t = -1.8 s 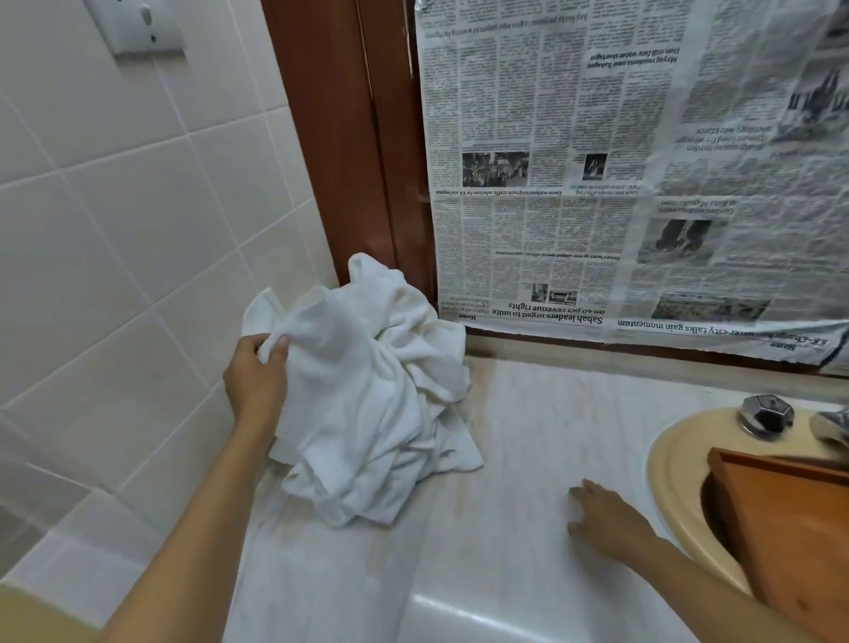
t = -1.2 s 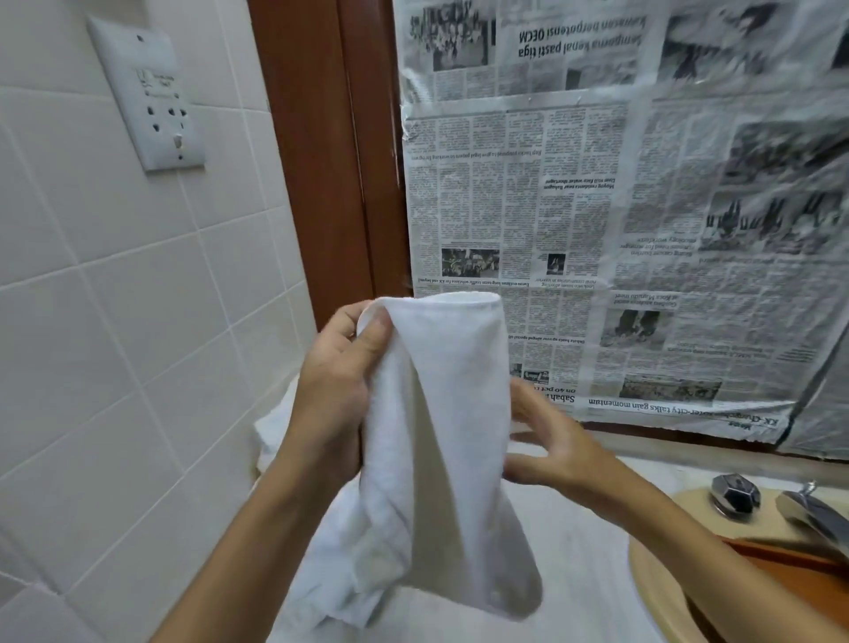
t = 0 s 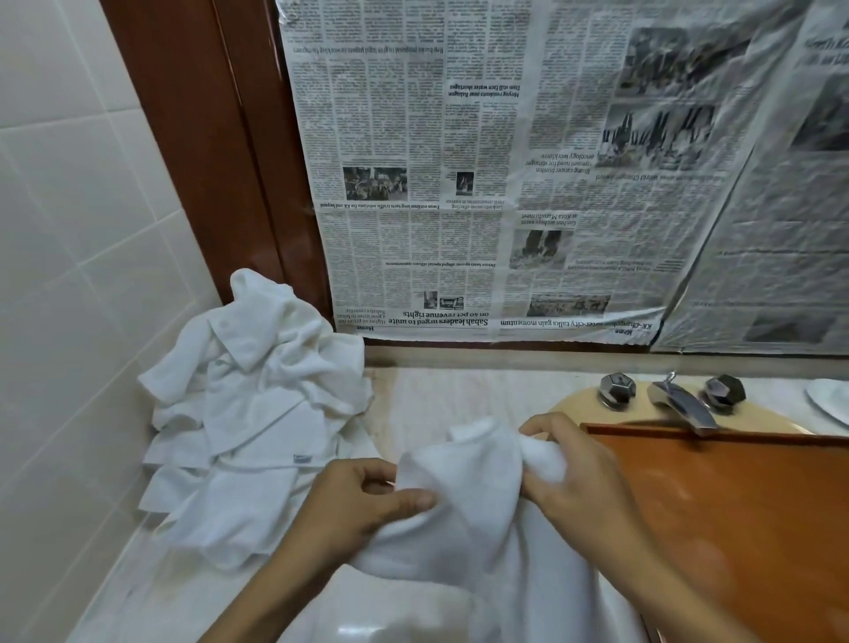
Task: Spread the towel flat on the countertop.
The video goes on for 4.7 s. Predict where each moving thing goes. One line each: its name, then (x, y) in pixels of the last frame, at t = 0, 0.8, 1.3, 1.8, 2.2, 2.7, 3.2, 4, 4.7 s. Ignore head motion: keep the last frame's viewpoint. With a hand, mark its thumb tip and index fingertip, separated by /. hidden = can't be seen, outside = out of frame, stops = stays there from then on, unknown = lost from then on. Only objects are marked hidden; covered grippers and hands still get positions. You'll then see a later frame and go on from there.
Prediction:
white hand towel: (484, 524) (411, 522) (446, 470) (437, 518) (445, 448) (452, 499) (453, 505) (454, 485) (456, 478)
left hand: (437, 495)/(410, 501) (404, 404)/(396, 417) unknown
right hand: (509, 473)/(520, 445) (412, 529)/(422, 502) (432, 364)/(419, 382) (513, 415)/(498, 420) (527, 369)/(521, 375) (510, 471)/(527, 450) (506, 459)/(513, 472) (541, 445)/(549, 462) (534, 450)/(546, 445)

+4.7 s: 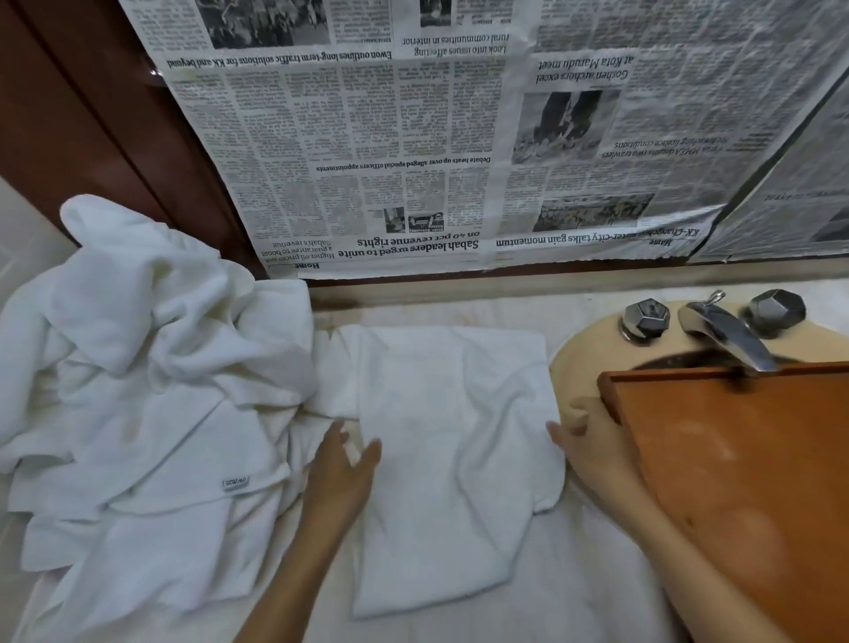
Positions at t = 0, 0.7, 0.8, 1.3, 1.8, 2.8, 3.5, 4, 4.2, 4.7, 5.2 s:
white hand towel: (448, 451) (454, 461) (457, 464) (450, 582) (441, 639) (445, 491) (451, 454) (458, 448) (459, 446) (447, 451) (446, 467)
left hand: (375, 442)/(341, 423) (388, 511)/(380, 508) (382, 497)/(374, 502) (308, 624)/(282, 579) outside (373, 376)/(345, 392) (366, 410)/(353, 395) (401, 407)/(389, 378) (399, 425)/(387, 393) (401, 336)/(385, 311) (428, 423)/(415, 392)
right hand: (548, 422)/(562, 413) (567, 478)/(570, 505) (574, 467)/(581, 493) (629, 614)/(625, 636) outside (515, 379)/(515, 396) (534, 421)/(538, 404) (464, 343)/(474, 318) (473, 338)/(481, 311) (450, 363)/(460, 331) (464, 437)/(474, 402)

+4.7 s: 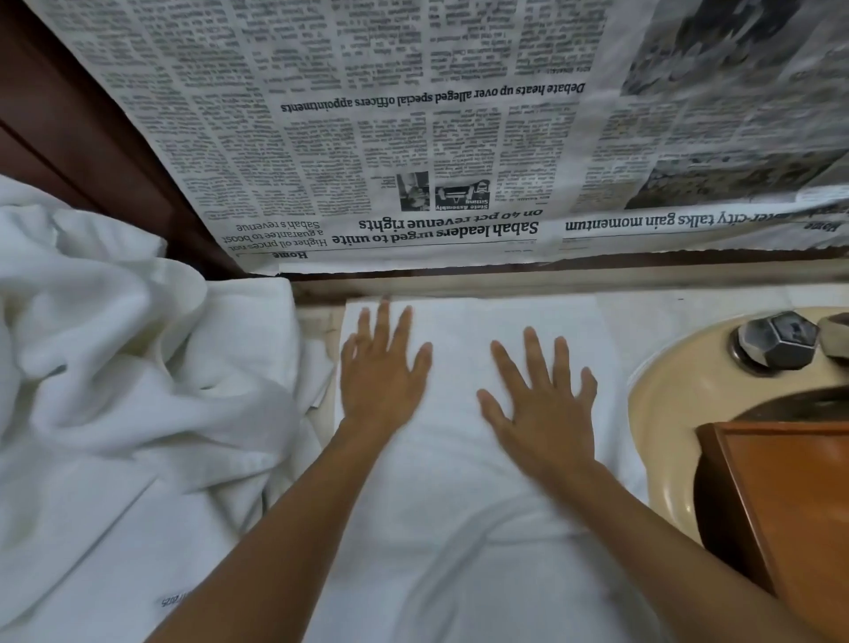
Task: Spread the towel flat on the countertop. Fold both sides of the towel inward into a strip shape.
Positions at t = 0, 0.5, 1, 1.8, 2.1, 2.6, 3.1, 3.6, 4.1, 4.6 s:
white hand towel: (480, 510) (482, 565) outside outside (494, 592) (463, 582) outside outside (439, 614) (428, 570)
left hand: (422, 346)/(401, 309) (458, 501)/(439, 439) outside (428, 633)/(390, 551) (428, 630)/(380, 560) outside/(653, 634) outside outside outside (362, 618)/(360, 601)
right hand: (488, 390)/(501, 341) (510, 527)/(523, 459) outside (446, 611)/(444, 527) (514, 499)/(513, 432) (611, 364)/(632, 364) (630, 355)/(646, 358) (644, 365)/(643, 364) (431, 365)/(450, 327) (413, 438)/(411, 415)

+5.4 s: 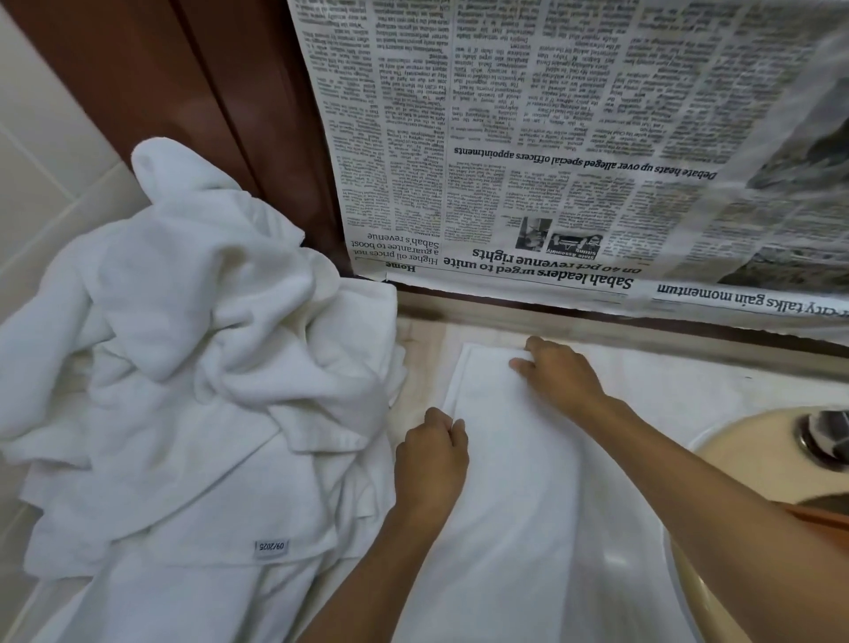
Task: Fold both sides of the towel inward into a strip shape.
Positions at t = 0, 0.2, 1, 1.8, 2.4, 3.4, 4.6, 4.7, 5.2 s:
white hand towel: (501, 517) (501, 513) (500, 521) (499, 560) (478, 584) (485, 572) (503, 642) outside (508, 615)
left hand: (455, 413)/(448, 430) (445, 406)/(437, 417) (445, 407)/(434, 411) (470, 575)/(463, 570) outside (404, 523)/(389, 530) outside outside (473, 472)/(459, 489)
right hand: (517, 355)/(531, 356) (513, 345)/(527, 344) (508, 422)/(504, 376) (485, 429)/(480, 387) (485, 434)/(480, 390) (485, 436)/(483, 393) (475, 546)/(500, 473) (477, 545)/(506, 473) (504, 530)/(515, 471)

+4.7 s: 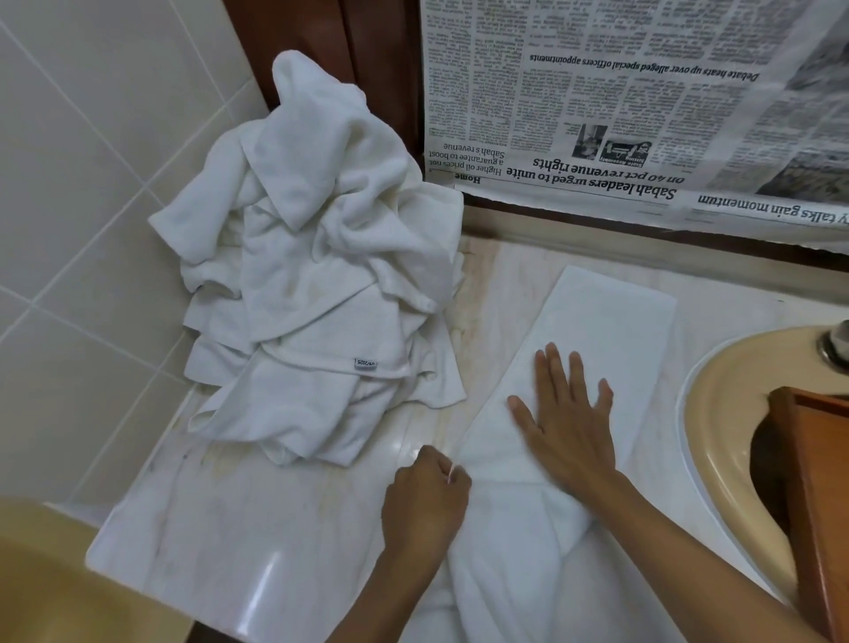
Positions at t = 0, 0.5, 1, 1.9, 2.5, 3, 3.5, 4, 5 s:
white hand towel: (531, 464) (538, 457) (536, 454) (526, 438) (521, 444) (529, 438) (531, 427) (522, 439) (533, 468)
left hand: (459, 463)/(449, 470) (517, 352)/(504, 367) (510, 370)/(502, 368) (585, 520)/(536, 489) (463, 475)/(438, 455) (484, 375)/(477, 388) (483, 369)/(474, 375) (463, 492)/(433, 453) (578, 575)/(543, 531)
right hand: (518, 397)/(546, 352) (541, 390)/(553, 353) (530, 409)/(546, 361) (526, 359)/(546, 318) (527, 360)/(546, 319) (526, 360)/(546, 319) (513, 362)/(520, 324) (522, 357)/(527, 320) (529, 389)/(546, 344)

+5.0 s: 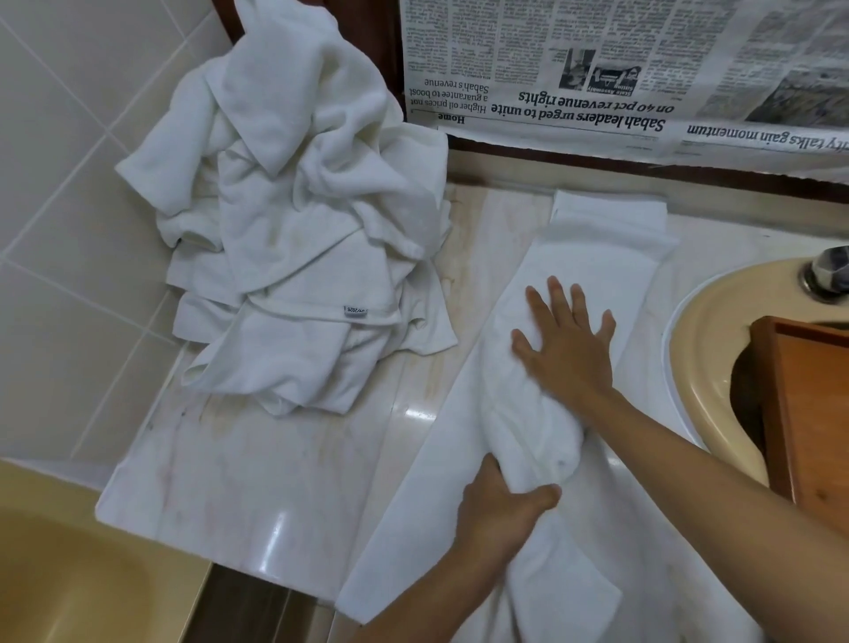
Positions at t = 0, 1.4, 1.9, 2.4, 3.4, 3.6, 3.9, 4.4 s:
white hand towel: (524, 404) (527, 407) (529, 399) (526, 390) (515, 383) (515, 383) (520, 378) (516, 375)
left hand: (567, 494)/(534, 460) (471, 408)/(439, 412) (472, 412)/(449, 426) (486, 492)/(505, 465) (441, 392)/(433, 396) (435, 396)/(424, 402) (423, 435)/(414, 434) (406, 404)/(399, 415)
right hand: (519, 332)/(535, 288) (516, 332)/(520, 293) (480, 354)/(488, 306) (488, 307)/(499, 268) (490, 306)/(499, 267) (490, 306)/(500, 267) (491, 307)/(502, 269) (477, 386)/(491, 335)

